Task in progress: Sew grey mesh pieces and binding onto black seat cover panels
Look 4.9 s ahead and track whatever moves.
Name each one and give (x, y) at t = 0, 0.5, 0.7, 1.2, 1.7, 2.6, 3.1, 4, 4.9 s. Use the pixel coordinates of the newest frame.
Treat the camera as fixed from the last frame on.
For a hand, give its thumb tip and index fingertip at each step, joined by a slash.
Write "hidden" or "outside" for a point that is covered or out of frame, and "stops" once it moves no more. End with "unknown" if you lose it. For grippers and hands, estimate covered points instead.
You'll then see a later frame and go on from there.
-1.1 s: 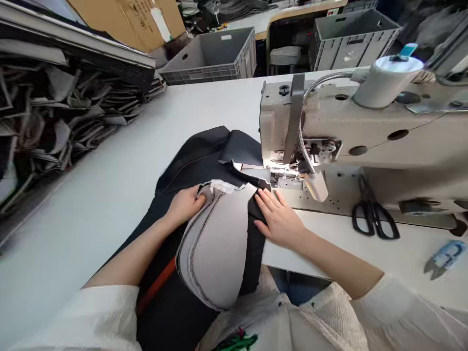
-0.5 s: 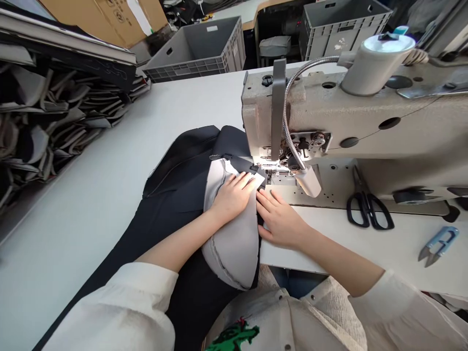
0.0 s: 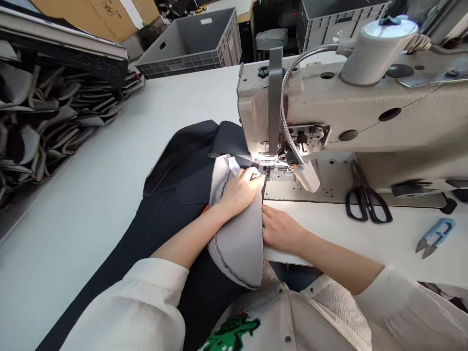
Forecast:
large black seat cover with orange stripe and grey mesh: (196, 216) (201, 216) (202, 217) (205, 215) (203, 218) (208, 216) (208, 220) hidden hidden
left hand: (256, 182)/(263, 177) (261, 179)/(262, 179) (262, 180)/(264, 180) (262, 176)/(265, 177) (265, 178)/(267, 180) (280, 207)/(265, 205) (260, 201)/(270, 184) unknown
right hand: (258, 223)/(255, 226) (262, 231)/(259, 231) (263, 228)/(262, 231) (268, 223)/(260, 228) (268, 236)/(258, 236) (269, 233)/(260, 226) (266, 242)/(257, 232) (303, 255)/(287, 244) unknown

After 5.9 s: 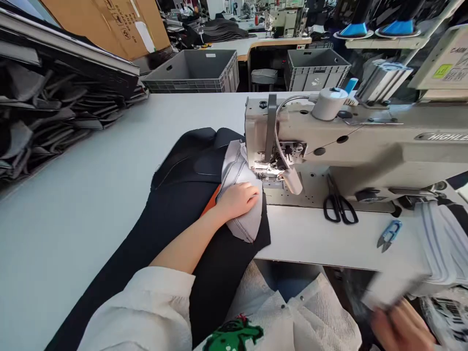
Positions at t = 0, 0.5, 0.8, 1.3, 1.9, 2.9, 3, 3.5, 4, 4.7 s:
large black seat cover with orange stripe and grey mesh: (201, 214) (203, 207) (205, 198) (203, 202) (206, 202) (204, 191) (203, 194) (194, 209) (195, 204) (194, 196)
white binding strip: (391, 288) (257, 200) (252, 202) (254, 204) (256, 204) (257, 188) stops
left hand: (255, 196)/(257, 197) (249, 193)/(256, 193) (250, 193)/(255, 193) (249, 196)/(256, 186) (249, 196)/(257, 185) (254, 187)/(256, 182) (255, 193)/(257, 185) (253, 217)/(259, 201) (246, 209)/(257, 199) (249, 198)/(257, 190)
right hand: (367, 300)/(363, 308) (261, 222)/(262, 222) (254, 220)/(252, 213) (252, 232)/(252, 224) (263, 224)/(256, 221) (256, 212)/(251, 204) (256, 211)/(254, 209) (261, 213)/(258, 211) (262, 213)/(261, 217) (258, 217)/(255, 207)

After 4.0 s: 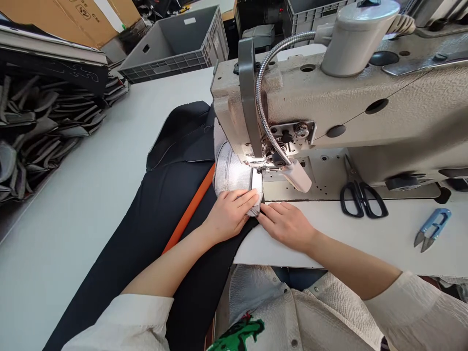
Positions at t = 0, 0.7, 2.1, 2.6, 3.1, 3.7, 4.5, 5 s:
large black seat cover with orange stripe and grey mesh: (184, 214) (183, 204) (173, 211) (173, 210) (174, 207) (173, 209) (172, 211) (174, 220)
left hand: (246, 211)/(258, 197) (249, 197)/(257, 186) (251, 181)/(250, 182) (251, 177)/(250, 180) (251, 176)/(251, 177) (252, 175)/(250, 179) (252, 169)/(251, 176) (219, 175)/(220, 160)
right hand: (264, 216)/(265, 219) (260, 219)/(256, 207) (266, 192)/(259, 181) (268, 189)/(260, 178) (269, 188)/(261, 177) (268, 187)/(261, 177) (269, 187)/(262, 181) (266, 196)/(260, 189)

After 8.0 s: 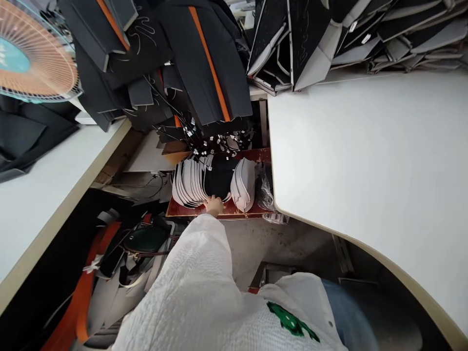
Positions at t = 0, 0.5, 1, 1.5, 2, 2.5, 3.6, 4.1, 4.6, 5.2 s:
small curved black panel: (218, 181) (211, 179) (367, 123) (429, 228) (416, 222) (416, 223) outside outside outside outside
left hand: (224, 201)/(222, 199) (218, 174)/(213, 173) (332, 202)/(330, 204) (275, 143)/(276, 145) unknown

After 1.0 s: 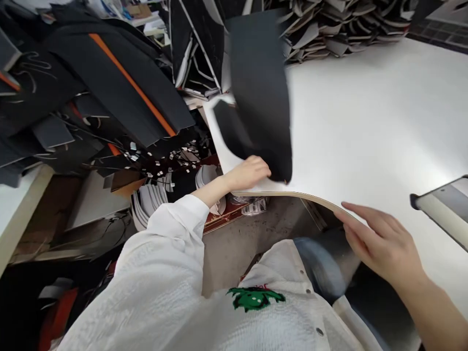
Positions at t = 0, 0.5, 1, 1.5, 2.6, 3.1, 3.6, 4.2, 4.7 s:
small curved black panel: (260, 107) (333, 168) (328, 168) (325, 168) (459, 247) (447, 234) (448, 235) (456, 238) (454, 235)
small grey mesh piece: hidden hidden hidden hidden (431, 204) (434, 201) (450, 196) (462, 200) (459, 198)
left hand: (263, 173)/(266, 176) (205, 141)/(210, 143) unknown
right hand: (349, 225)/(338, 213) (347, 176)/(353, 162) (355, 181)/(352, 167) (335, 187)/(336, 168) outside (457, 254)/(433, 231) outside/(450, 236) outside/(464, 243) outside/(464, 243)

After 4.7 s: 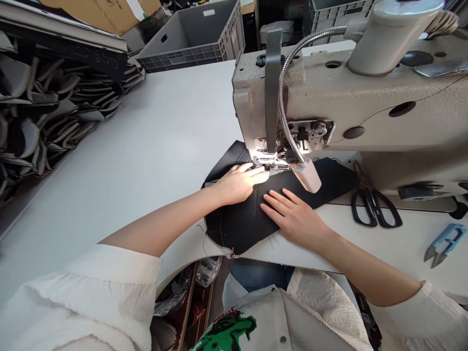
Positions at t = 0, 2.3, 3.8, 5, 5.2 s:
small curved black panel: (257, 207) (251, 181) (242, 173) (243, 159) (242, 154)
small grey mesh piece: (240, 179) (233, 179) (249, 183) (257, 179) (256, 176)
right hand: (276, 218)/(263, 207) (210, 174)/(209, 163) (213, 225)/(213, 217) (252, 218)/(245, 208) (263, 208)/(258, 197)

